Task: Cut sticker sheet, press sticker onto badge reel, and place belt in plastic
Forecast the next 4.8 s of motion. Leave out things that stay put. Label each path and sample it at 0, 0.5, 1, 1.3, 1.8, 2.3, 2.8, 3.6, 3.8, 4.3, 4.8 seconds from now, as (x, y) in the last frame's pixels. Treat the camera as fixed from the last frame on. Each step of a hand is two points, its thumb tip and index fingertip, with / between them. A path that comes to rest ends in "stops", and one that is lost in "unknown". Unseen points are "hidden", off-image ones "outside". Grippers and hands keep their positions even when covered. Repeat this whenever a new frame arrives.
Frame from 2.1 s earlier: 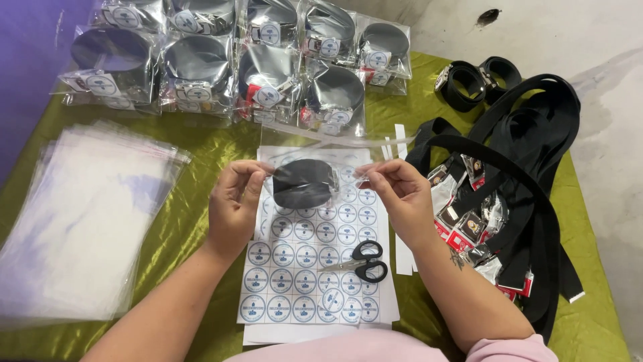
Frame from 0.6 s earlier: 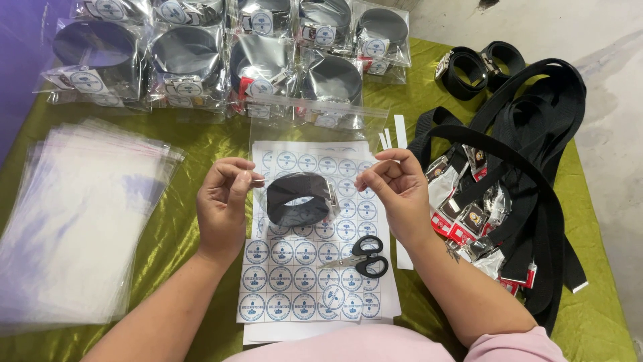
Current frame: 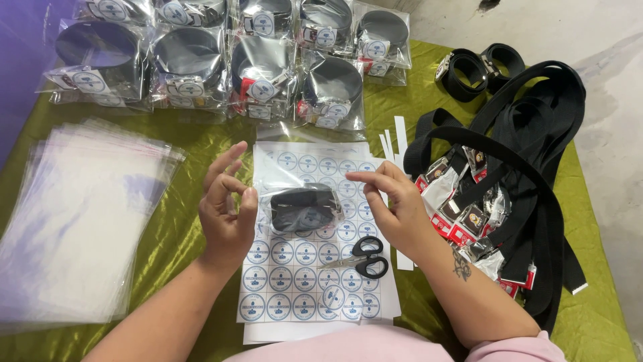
coiled black belt in clear bag: (303, 209) (310, 218) (316, 190) (302, 177) (300, 176) (304, 177) (323, 199) (400, 108) (393, 111) stops
white paper strips: (398, 149) (398, 149) (398, 149) (398, 149) (409, 228) (427, 240) (427, 261) stops
left hand: (251, 191)/(249, 201) (268, 214)/(266, 220) (296, 206)/(297, 167) (282, 183)/(284, 163) (280, 178)/(283, 162) (284, 180)/(287, 163) (304, 201)/(304, 178) (286, 185)/(301, 179) stops
right hand: (372, 188)/(349, 175) (332, 236)/(326, 197) (348, 191)/(343, 175) (364, 169)/(361, 146) (374, 172)/(401, 155) (402, 200)/(406, 187) (349, 201)/(342, 178) (417, 99)/(421, 101) (408, 105)/(412, 107) (409, 106)/(412, 108) (392, 99)/(406, 74)

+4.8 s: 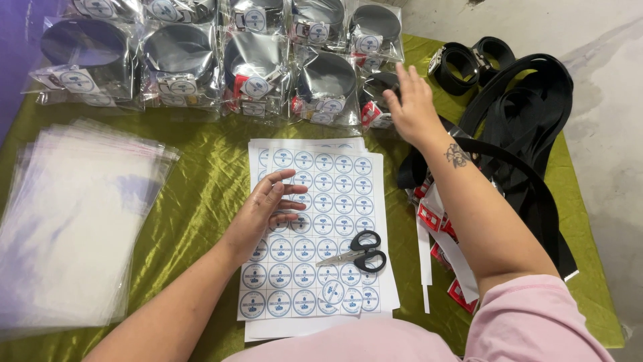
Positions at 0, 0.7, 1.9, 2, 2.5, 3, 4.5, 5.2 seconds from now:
black belt with red-tagged buckle: (519, 168) (519, 168) (334, 184) (334, 190) (327, 195) (328, 206) (316, 207) (316, 229)
left hand: (281, 183)/(295, 173) (280, 183)/(293, 173) (313, 215)/(320, 193) (315, 213)/(320, 195) (307, 204)/(308, 181) (299, 198)/(300, 178) (231, 158)/(234, 162) (313, 224)/(311, 211)
right hand: (386, 91)/(399, 66) (423, 115)/(411, 94) (440, 141)/(438, 116) (451, 140)/(450, 115) (419, 143)/(406, 137) (302, 240)/(291, 241) (336, 210)/(338, 209) (322, 227)/(319, 220)

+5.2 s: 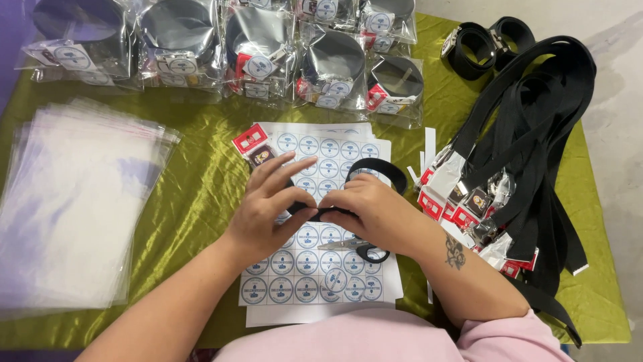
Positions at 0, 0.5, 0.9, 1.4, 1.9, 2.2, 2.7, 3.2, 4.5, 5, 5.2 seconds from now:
black belt with red-tagged buckle: (320, 214) (326, 160) (328, 220) (308, 252) (305, 273) (302, 211) (328, 241) (331, 251) (326, 200) stops
left hand: (316, 209)/(315, 196) (251, 175)/(247, 156) (303, 221)/(300, 221) (246, 216)/(261, 184) (326, 247)/(336, 216) (273, 200)/(288, 201) (319, 235)/(324, 232) (318, 259)/(320, 248) (298, 208)/(296, 208) (292, 208)/(294, 206) (297, 210)/(298, 209)
right hand: (325, 212)/(322, 205) (398, 180)/(404, 179) (356, 217)/(366, 210) (415, 213)/(432, 200) (344, 222)/(364, 220) (425, 220)/(452, 212) (405, 179)/(426, 180) (361, 177)/(351, 160) (368, 195)/(362, 192) (351, 213)/(344, 208) (357, 207)/(350, 209)

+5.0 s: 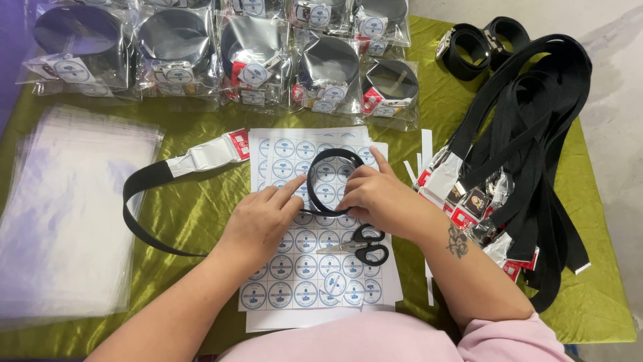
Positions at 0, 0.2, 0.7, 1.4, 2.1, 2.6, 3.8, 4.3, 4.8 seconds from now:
black belt with red-tagged buckle: (323, 199) (325, 202) (319, 202) (322, 201) (326, 210) (326, 197) (333, 182) (336, 183) (329, 190)
left hand: (290, 210)/(292, 209) (295, 212)/(296, 211) (297, 213)/(297, 211) (295, 213)/(301, 198) (296, 214)/(297, 202) (287, 213)/(289, 201) (282, 210)/(290, 208) stops
right hand: (349, 214)/(342, 209) (355, 208)/(348, 210) (337, 217)/(326, 210) (358, 195)/(361, 196) (339, 177)/(331, 180) (341, 212)/(326, 211) (353, 165)/(341, 152) (334, 186)/(338, 176) (330, 226)/(331, 211)

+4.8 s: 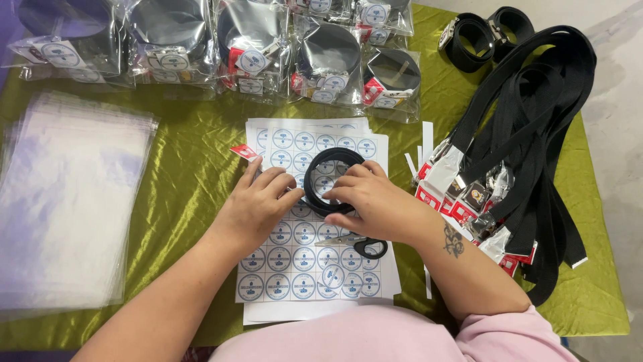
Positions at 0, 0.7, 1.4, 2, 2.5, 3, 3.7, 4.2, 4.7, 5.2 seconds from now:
black belt with red-tagged buckle: (330, 182) (329, 180) (324, 179) (316, 177) (312, 173) (313, 170) (306, 170) (310, 169) (336, 169) (354, 186)
clear plastic bag: hidden hidden (71, 201) (71, 201) (63, 203) (178, 123) (225, 144) (231, 143) (235, 142) (231, 146)
left hand: (286, 196)/(293, 196) (279, 198)/(294, 191) (269, 174)/(271, 169) (159, 158)/(152, 149) (143, 159)/(148, 147) (222, 170)/(223, 178) (270, 179)/(273, 172) (258, 185)/(269, 172) (274, 198)/(269, 170) (276, 205)/(274, 172)
right hand: (330, 219)/(331, 203) (358, 190)/(352, 194) (330, 224)/(333, 191) (317, 227)/(319, 189) (317, 199)/(326, 193) (320, 188)/(325, 173) (324, 184)/(312, 170) (324, 188)/(310, 178) (346, 187)/(334, 164) (373, 214)/(365, 189)

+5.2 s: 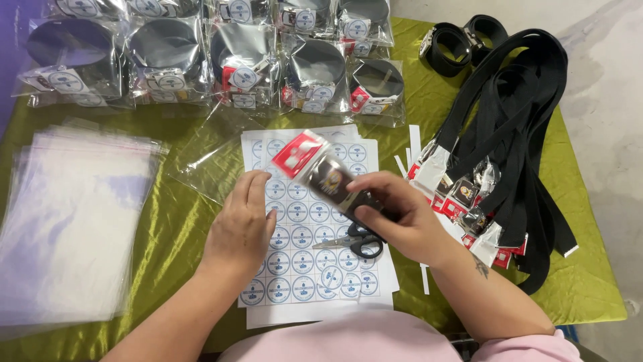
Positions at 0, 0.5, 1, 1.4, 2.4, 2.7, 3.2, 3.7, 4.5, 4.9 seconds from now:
black belt with red-tagged buckle: (340, 187) (323, 201) (385, 204) (380, 186) (332, 152) (343, 154) (317, 165) (312, 147) (316, 160) (319, 156)
clear plastic bag: (221, 156) (216, 145) (329, 70) (319, 90) (299, 109) (333, 125) (325, 171) (314, 161) (329, 176) (335, 173)
left hand: (269, 212)/(265, 180) (221, 217)/(243, 160) (264, 126)/(311, 88) (299, 164)/(329, 124) (360, 211)/(388, 181) (361, 252)/(307, 209) (287, 161)/(307, 135) (276, 149)/(296, 134) (266, 158)/(301, 128) (274, 160)/(307, 130)
right hand: (359, 213)/(350, 189) (342, 222)/(320, 201) (411, 231)/(387, 204) (402, 203)/(383, 176) (355, 176)/(345, 142) (362, 173)/(357, 137) (327, 190)/(325, 157) (335, 187)/(328, 168) (334, 200)/(327, 188) (333, 200)/(325, 187)

